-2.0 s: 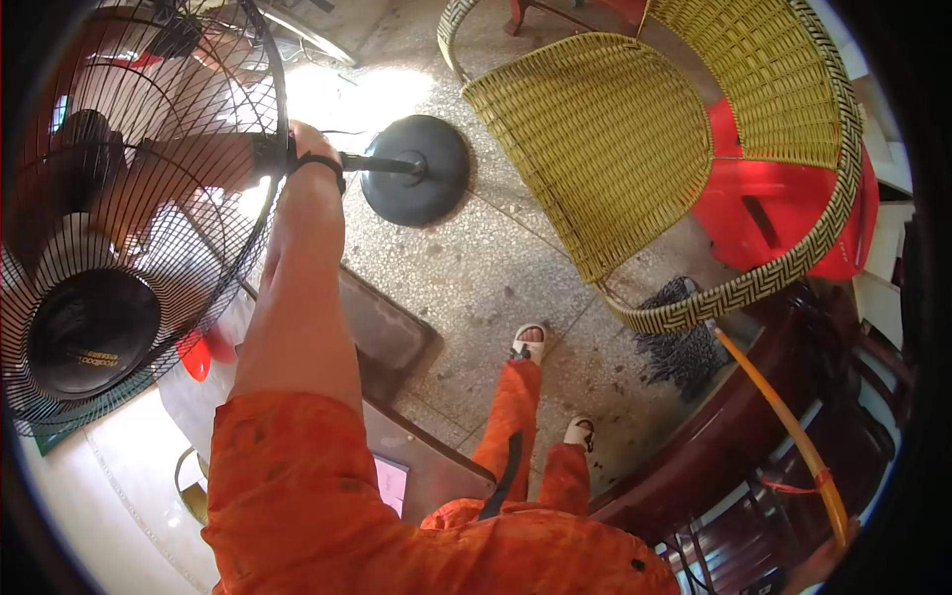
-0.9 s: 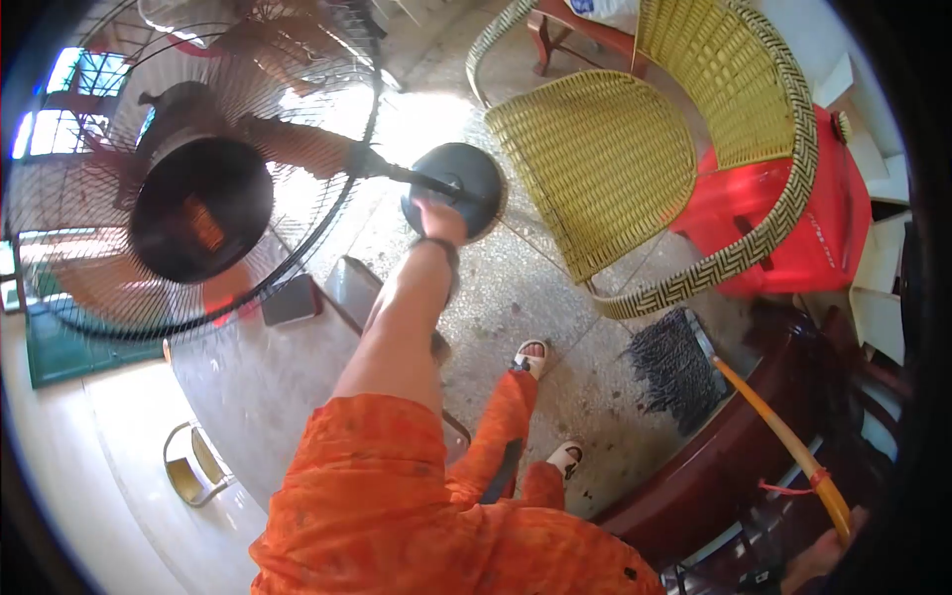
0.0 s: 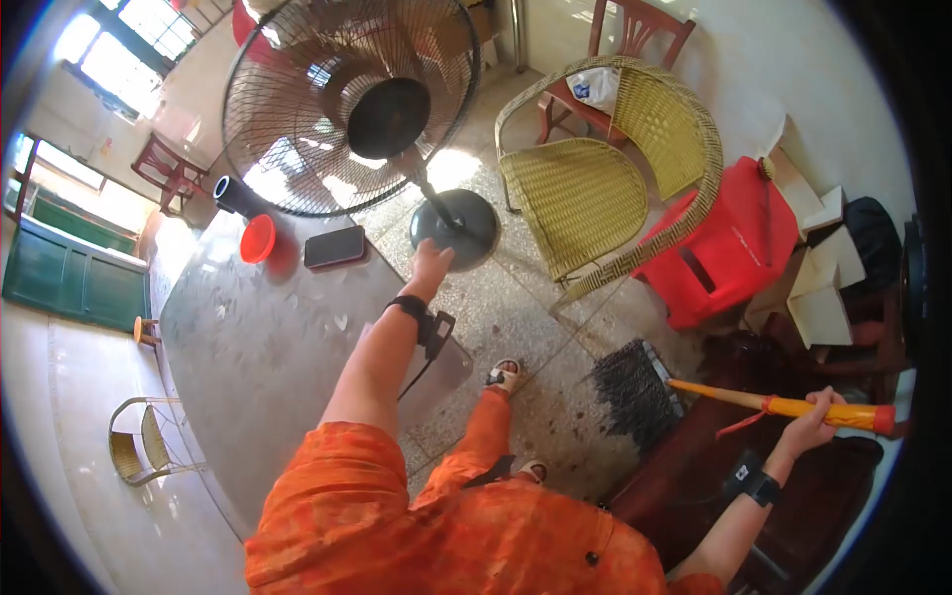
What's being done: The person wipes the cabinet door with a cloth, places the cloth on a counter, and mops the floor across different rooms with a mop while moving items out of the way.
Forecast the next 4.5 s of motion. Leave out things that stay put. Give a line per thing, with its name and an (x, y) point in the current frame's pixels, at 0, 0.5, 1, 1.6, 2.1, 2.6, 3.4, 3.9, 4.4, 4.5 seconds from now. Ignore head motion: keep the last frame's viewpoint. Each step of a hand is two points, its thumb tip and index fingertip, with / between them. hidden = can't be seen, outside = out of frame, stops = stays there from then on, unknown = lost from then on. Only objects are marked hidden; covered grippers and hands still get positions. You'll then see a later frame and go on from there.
black pedestal fan: (405, 155) (398, 147) (380, 125) (359, 133) (384, 167) stops
mop with orange handle: (732, 397) (714, 349) (701, 323) (723, 331) (680, 392) (640, 491) (504, 510) (556, 454) (490, 503) (451, 525)
left hand: (452, 248)/(430, 237) (427, 168)/(400, 178) (415, 159)/(394, 162) (419, 204)/(418, 204) (753, 365)/(760, 278) (528, 571)/(552, 543) outside/(341, 578) (401, 565)/(412, 547) (376, 592)/(380, 571) outside/(334, 591)
right hand: (829, 384)/(825, 390) (845, 344)/(843, 343) (841, 308)/(835, 315) (838, 301)/(836, 307) (659, 391)/(672, 381) (578, 485)/(587, 471) (486, 496)/(485, 496) (545, 434)/(541, 437) (476, 485)/(472, 493) (428, 513)/(426, 523)

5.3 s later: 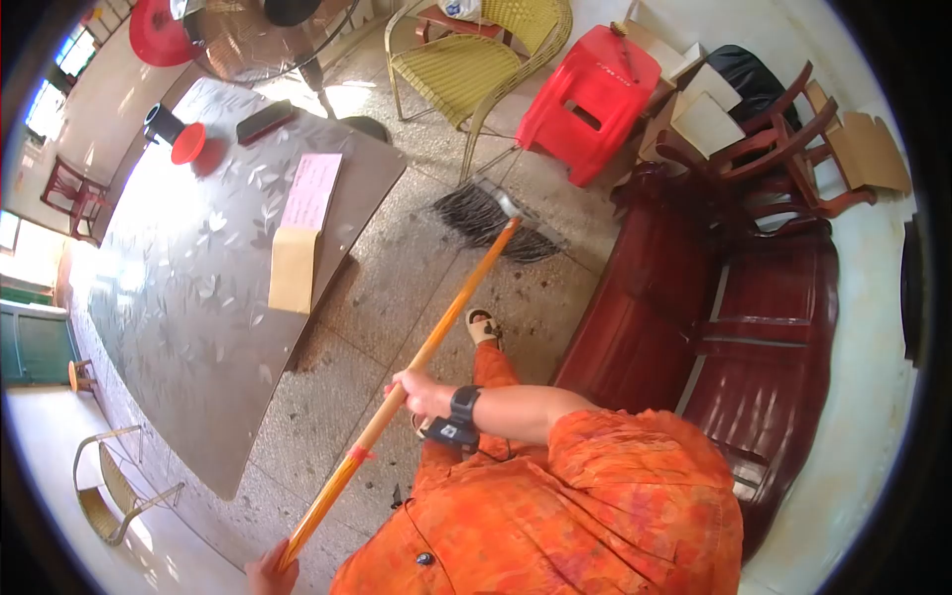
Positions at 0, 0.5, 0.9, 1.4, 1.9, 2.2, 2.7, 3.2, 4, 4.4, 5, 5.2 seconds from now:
mop with orange handle: (424, 354) (494, 241) (464, 302) (372, 381) (383, 265) (392, 221) (432, 188) (400, 191) (366, 388) (367, 410) (506, 164) (488, 147)
left hand: (293, 560)/(280, 539) (423, 349)/(417, 319) (366, 485)/(357, 449) outside (345, 504)/(329, 487) (351, 442)/(332, 418) (383, 349)/(369, 331) (339, 358)/(326, 326) (230, 555)/(222, 544) (194, 362)/(197, 299) outside outside
right hand: (393, 373)/(393, 371) (478, 245)/(474, 252) (441, 313)/(440, 322) (351, 411)/(353, 406) (365, 288)/(368, 287) (377, 239)/(380, 243) (420, 199)/(423, 201) (383, 212)/(382, 216) (355, 370)/(362, 378) (320, 376)/(279, 281) (441, 101)/(442, 34) (447, 67)/(453, 17)

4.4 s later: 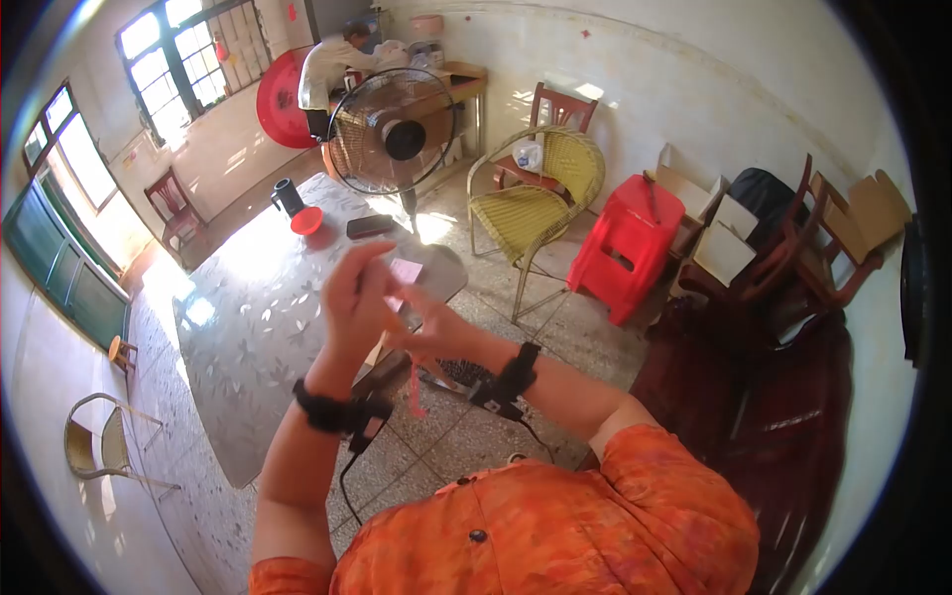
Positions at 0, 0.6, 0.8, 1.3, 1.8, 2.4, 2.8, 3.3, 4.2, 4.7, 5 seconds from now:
mop with orange handle: (416, 342) (503, 255) (497, 248) (456, 249) (435, 263) (451, 244) (463, 243) (445, 306) (417, 301) (448, 257) (565, 274)
left hand: (379, 263)/(391, 246) (536, 173)/(531, 175) (538, 161)/(533, 165) (515, 171)/(507, 169) (501, 216)/(505, 208) (495, 192)/(495, 182) (497, 212)/(494, 200) (458, 273)/(465, 254) (382, 207)/(378, 189) (261, 215)/(264, 186) (489, 263)/(481, 249)
right hand: (395, 337)/(390, 289) (480, 226)/(486, 193) (486, 210)/(493, 183) (471, 206)/(471, 199) (452, 233)/(465, 219) (448, 221)/(456, 203) (445, 240)/(449, 219) (427, 340)/(430, 333) (403, 344)/(406, 343) (439, 314)/(449, 302) (546, 309)/(552, 303)

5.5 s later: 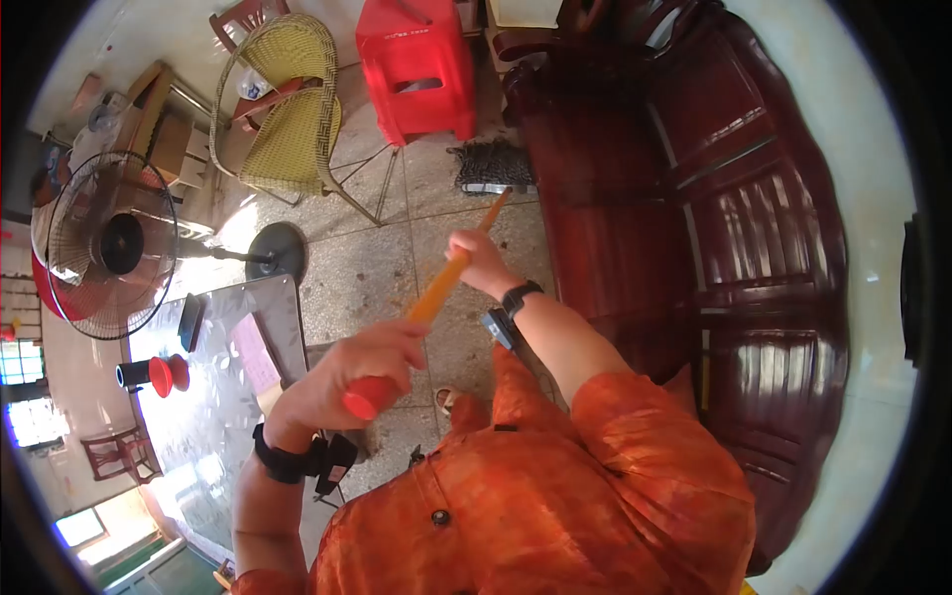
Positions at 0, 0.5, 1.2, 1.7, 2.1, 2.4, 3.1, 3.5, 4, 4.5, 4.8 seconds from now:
mop with orange handle: (458, 265) (417, 380) (462, 390) (500, 296) (504, 323) (511, 392) (517, 414) (513, 415) (492, 503) (496, 530) (502, 477)
left hand: (398, 389)/(398, 380) (306, 519)/(303, 489) (409, 531)/(399, 519) (458, 378)/(452, 366) (435, 394)/(433, 382) (425, 489)/(420, 478) (464, 533)/(455, 536) (457, 496)/(455, 491) (416, 587)/(415, 585) outside outside
right hand: (447, 250)/(459, 249) (408, 363)/(412, 359) (454, 440)/(454, 438) (501, 309)/(504, 306) (496, 341)/(496, 338) (485, 429)/(485, 428) (506, 453)/(504, 451) (502, 426)/(504, 424) (468, 535)/(472, 532) (477, 581)/(476, 580) (491, 509)/(491, 507)

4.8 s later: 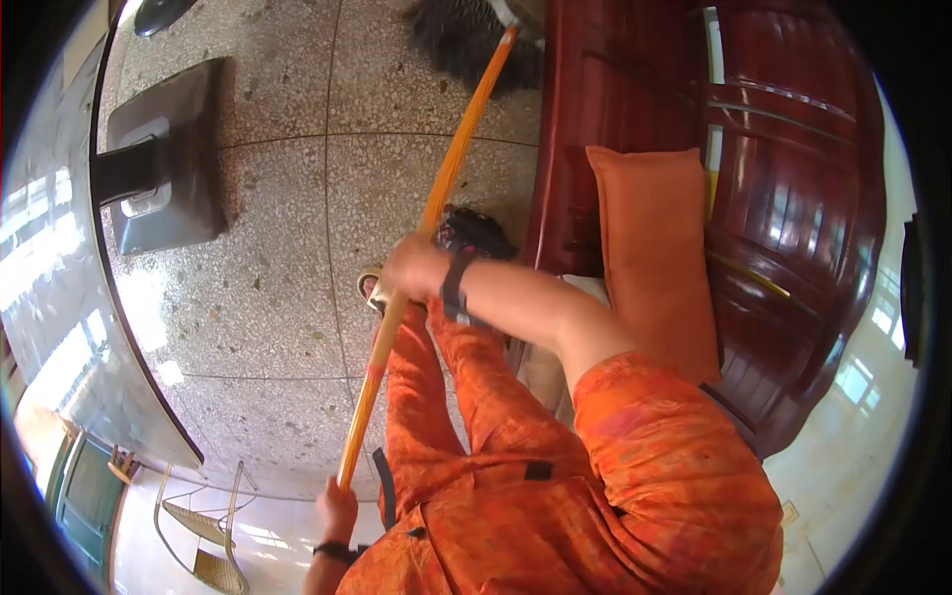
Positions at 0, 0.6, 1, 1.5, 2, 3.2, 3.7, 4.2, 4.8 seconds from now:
mop with orange handle: (427, 226) (452, 258) (395, 357) (399, 307) (475, 187) (428, 354) (393, 289) (393, 274) (484, 192)
left hand: (347, 484)/(339, 479) (332, 419)/(328, 414) (301, 532)/(298, 528) (338, 502)/(333, 501) (404, 336)/(395, 325) (315, 486)/(313, 482) (337, 446)/(333, 443) (365, 427)/(360, 422) (432, 310)/(428, 298)
right hand: (406, 282)/(406, 279) (451, 264)/(451, 260) (375, 394)/(374, 388) (374, 364)/(377, 362) (475, 193)/(472, 190) (380, 405)/(383, 404) (369, 342)/(372, 342) (377, 311)/(380, 311) (503, 188)/(496, 178)

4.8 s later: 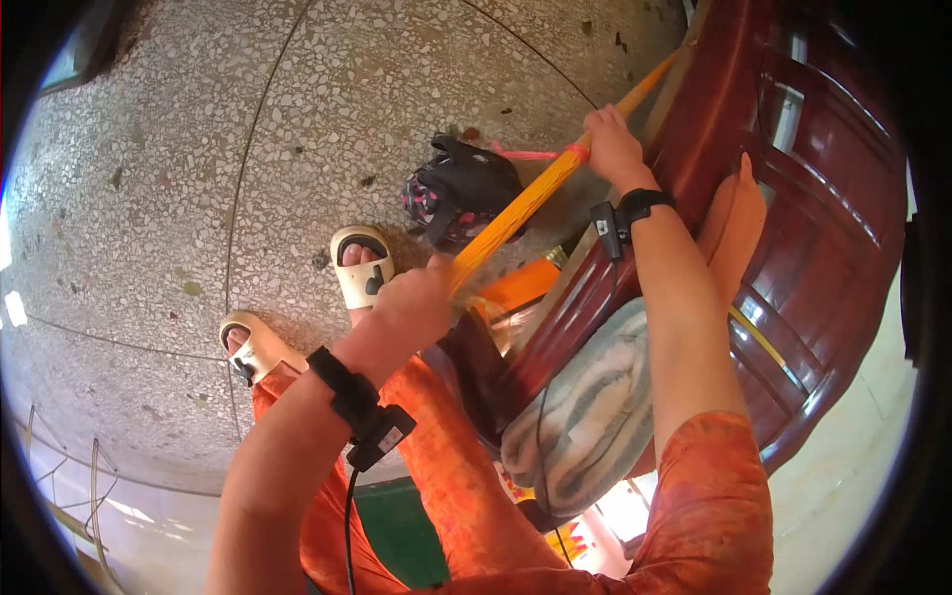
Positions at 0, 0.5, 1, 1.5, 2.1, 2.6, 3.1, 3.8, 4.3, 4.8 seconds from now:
mop with orange handle: (602, 131) (513, 223) (362, 357) (404, 323) (457, 310) (346, 389) (295, 379) (447, 124) (448, 270) (268, 328)
black floral bag: (464, 193) (464, 193) (464, 193) (464, 193) (464, 193) (464, 193) (386, 165) (390, 188) (390, 188) (282, 226)
gold scalloped tray: hidden hidden hidden hidden hidden hidden (551, 211) (582, 139) (582, 139) (484, 159)
left hand: (438, 300)/(431, 274) (265, 333)/(276, 317) (150, 525)/(148, 523) (196, 503)/(194, 499) (177, 409)/(180, 407) (131, 566)/(128, 559) outside (237, 469)/(230, 457) (170, 477)/(170, 467) (133, 584)/(119, 571)
right hand: (594, 139)/(589, 121) (492, 233)/(497, 213) (298, 404)/(294, 395) (386, 349)/(385, 347) (489, 296)/(487, 289) (326, 416)/(319, 404) (247, 494)/(247, 487) (446, 147)/(438, 141) (459, 248)/(456, 239) (217, 402)/(213, 397)

